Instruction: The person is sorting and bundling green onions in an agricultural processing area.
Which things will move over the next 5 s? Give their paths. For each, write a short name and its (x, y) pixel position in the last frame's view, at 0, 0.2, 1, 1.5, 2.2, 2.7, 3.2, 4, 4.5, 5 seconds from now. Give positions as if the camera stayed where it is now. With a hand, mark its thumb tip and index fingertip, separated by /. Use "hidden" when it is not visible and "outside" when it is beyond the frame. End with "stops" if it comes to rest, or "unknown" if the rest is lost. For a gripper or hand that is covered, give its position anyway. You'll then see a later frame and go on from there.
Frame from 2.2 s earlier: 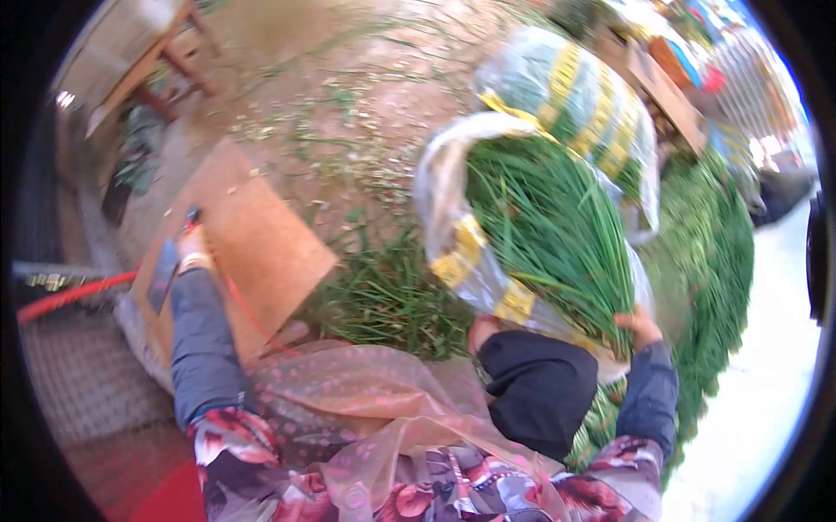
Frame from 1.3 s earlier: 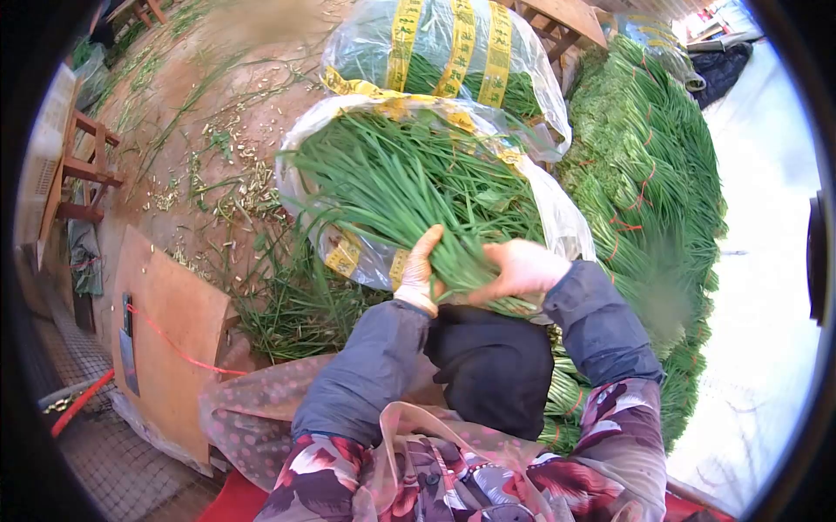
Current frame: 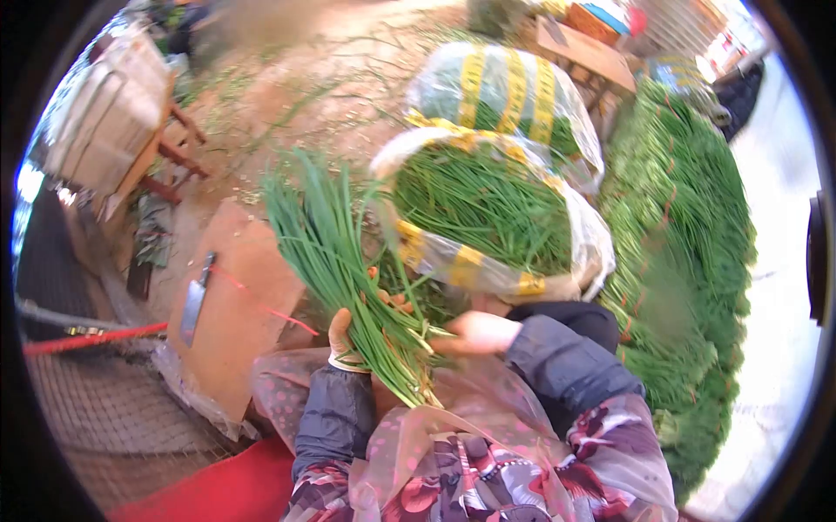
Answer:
bunch of green onions: (355, 290) (286, 270) (339, 207) (383, 290) (469, 262) (349, 271) (361, 339) (330, 390) (261, 393) (292, 381)
left hand: (344, 306)/(376, 269) (309, 307)/(345, 257) (399, 313)/(388, 275) (405, 308)/(399, 300) (399, 313)/(466, 315) (356, 293)/(372, 283) (383, 402)/(358, 343) (327, 475)/(330, 445) (275, 454)/(283, 440) (306, 451)/(316, 426)
right hand: (459, 357)/(483, 352) (510, 280)/(504, 269) (315, 298)/(309, 224) (378, 308)/(374, 291) (458, 271)/(471, 231) (445, 331)/(432, 303) (368, 308)/(347, 288) (542, 146)/(530, 144) (513, 200)/(504, 196) (317, 353)/(296, 314)

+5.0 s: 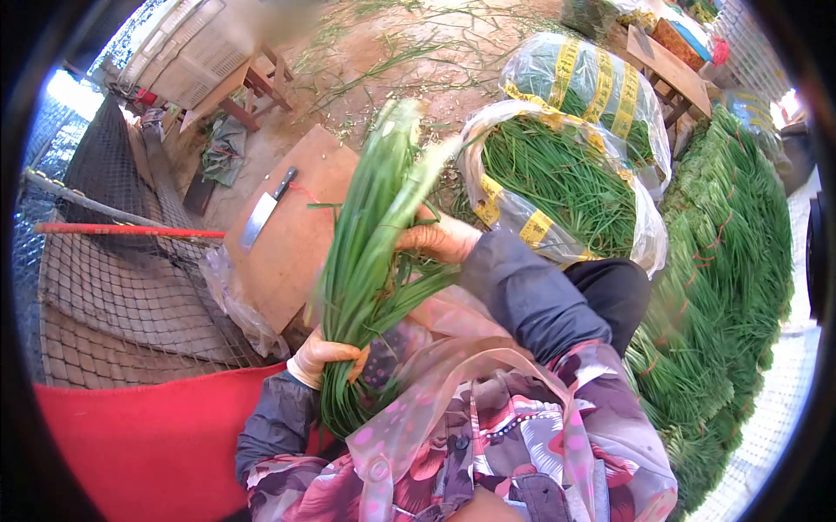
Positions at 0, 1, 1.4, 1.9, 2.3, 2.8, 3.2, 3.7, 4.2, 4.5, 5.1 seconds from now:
bunch of green onions: (358, 277) (355, 300) (365, 305) (366, 300) (373, 302) (372, 311) (373, 298) (368, 294) (365, 287) stops
left hand: (354, 351)/(368, 329) (336, 356)/(328, 326) (343, 355)/(333, 325) (350, 351)/(338, 322) (345, 352)/(337, 324) (347, 365)/(340, 325) (347, 353)/(332, 322) (352, 348)/(338, 319) (358, 346)/(345, 317) (358, 346)/(347, 316) (355, 354)/(349, 317)
right hand: (396, 246)/(378, 211) (524, 242)/(525, 218) (407, 276)/(414, 267) (433, 230)/(428, 195) (463, 187)/(459, 191) (397, 249)/(400, 259) (548, 121)/(537, 123) (387, 283)/(396, 282) (523, 265)/(519, 262) (458, 225)/(464, 210) (439, 231)/(438, 226)

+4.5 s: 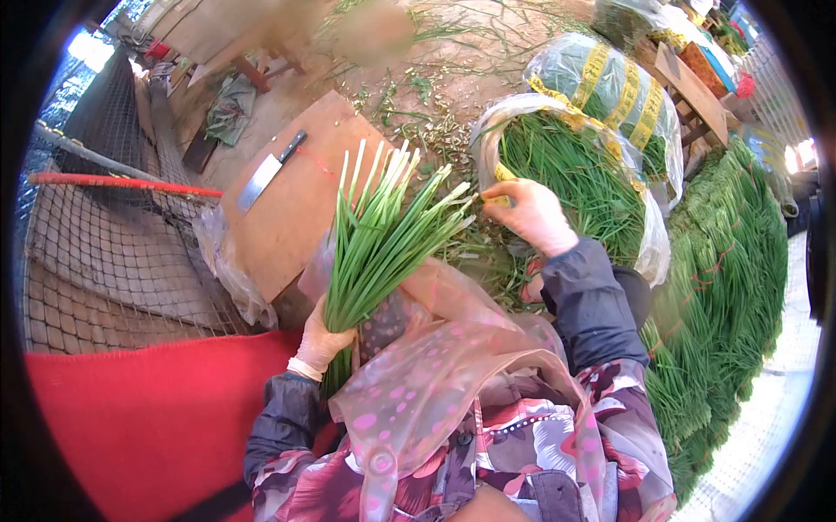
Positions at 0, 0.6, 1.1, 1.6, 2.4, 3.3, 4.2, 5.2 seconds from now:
bunch of green onions: (370, 261) (366, 264) (375, 281) (361, 277) (369, 282) (371, 289) (370, 278) (367, 241)
left hand: (356, 328)/(348, 295) (353, 337)/(350, 297) (354, 364)/(359, 320) (339, 350)/(332, 313) (345, 353)/(341, 315) (356, 359)/(372, 353) (364, 356)/(372, 324) (368, 326)/(359, 282)
right hand: (476, 214)/(482, 199) (455, 218)/(454, 211) (478, 198)/(471, 164) (442, 206)/(439, 195) (505, 159)/(500, 164) (418, 209)/(415, 219) (452, 216)/(455, 205) (407, 305)/(413, 311)

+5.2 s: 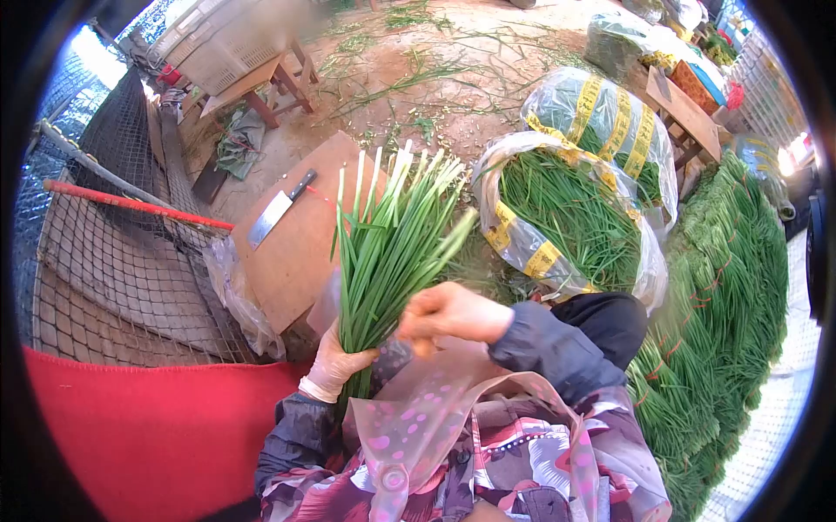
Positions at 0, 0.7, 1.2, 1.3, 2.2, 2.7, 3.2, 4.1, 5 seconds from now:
bunch of green onions: (379, 274) (376, 282) (347, 277) (345, 284) (351, 318) (349, 321) (350, 315) (345, 315) (489, 257)
left hand: (379, 353)/(371, 312) (362, 360)/(365, 328) (339, 356)/(354, 342) (340, 363)/(357, 347) (337, 391)/(339, 356) (341, 390)/(350, 368) (344, 393)/(351, 370) (361, 385)/(354, 354) (465, 311)/(449, 261)
right hand: (416, 331)/(422, 337) (565, 225)/(561, 221) (506, 258)/(496, 257) (504, 262)/(507, 250) (468, 280)/(455, 274) (479, 270)/(456, 275) (498, 298)/(497, 293) (490, 252)/(475, 261) (563, 225)/(528, 204)

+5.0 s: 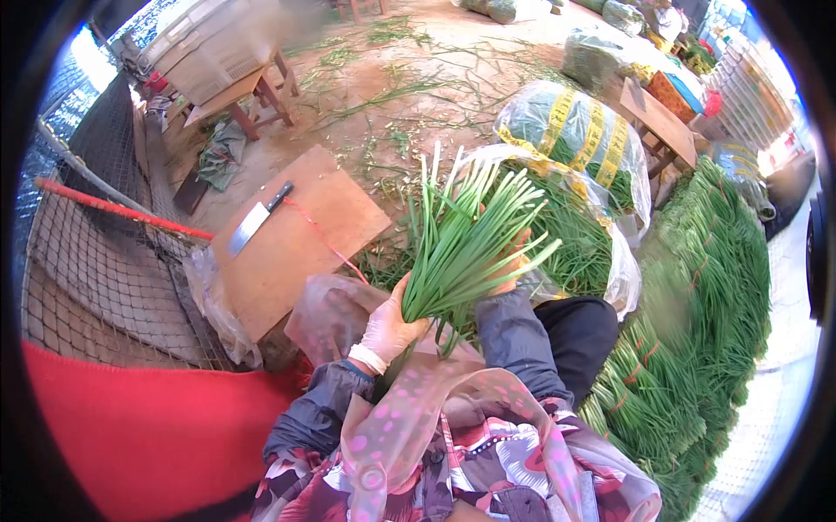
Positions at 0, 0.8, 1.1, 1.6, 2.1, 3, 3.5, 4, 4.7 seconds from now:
bunch of green onions: (451, 265) (506, 245) (489, 252) (446, 332) (438, 335) (442, 344) (442, 333) (446, 334) (322, 206)
left hand: (428, 317)/(412, 269) (476, 350)/(469, 284) (376, 261)/(412, 230) (407, 272)/(409, 246) (388, 254)/(404, 240) (401, 285)/(421, 258) (394, 264)/(404, 258) (398, 275)/(402, 264) (226, 169)/(222, 159)
right hand: (523, 232)/(488, 213) (531, 238)/(494, 215) (474, 284)/(464, 255) (410, 319)/(429, 269) (404, 309)/(420, 267) (406, 294)/(406, 292) (420, 268)/(424, 268) (421, 280)/(424, 272) (529, 255)/(529, 242)

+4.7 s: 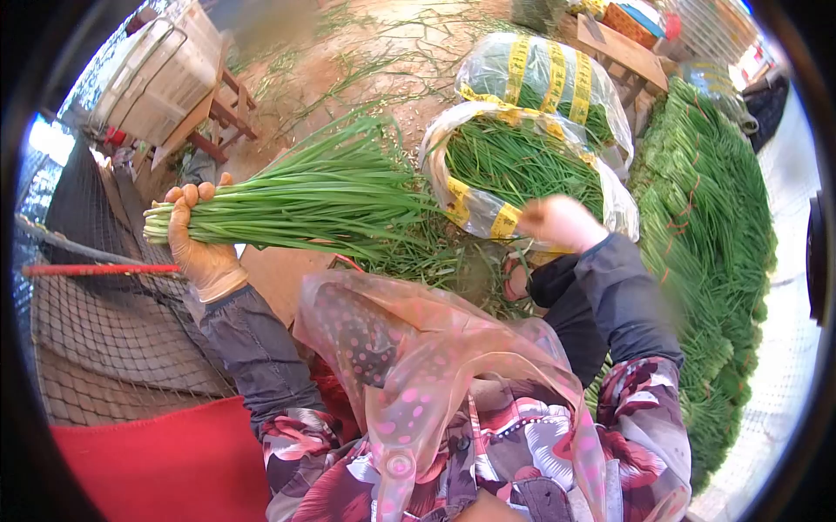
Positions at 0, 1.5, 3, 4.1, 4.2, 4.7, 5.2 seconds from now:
bunch of green onions: (287, 209) (407, 180) (299, 230) (241, 145) (211, 154) (264, 256) (279, 236)
left hand: (187, 202)/(181, 193) (376, 226)/(374, 192) (288, 241)/(323, 195) (262, 155)/(248, 151) (225, 155)/(218, 154) (268, 258)/(283, 256) (288, 259)/(268, 231)
right hand: (511, 203)/(509, 190) (409, 207)/(386, 185) (456, 184)/(466, 155) (262, 186)/(251, 168) (246, 195)/(228, 143) (291, 219)/(278, 216) (299, 227)/(276, 208)

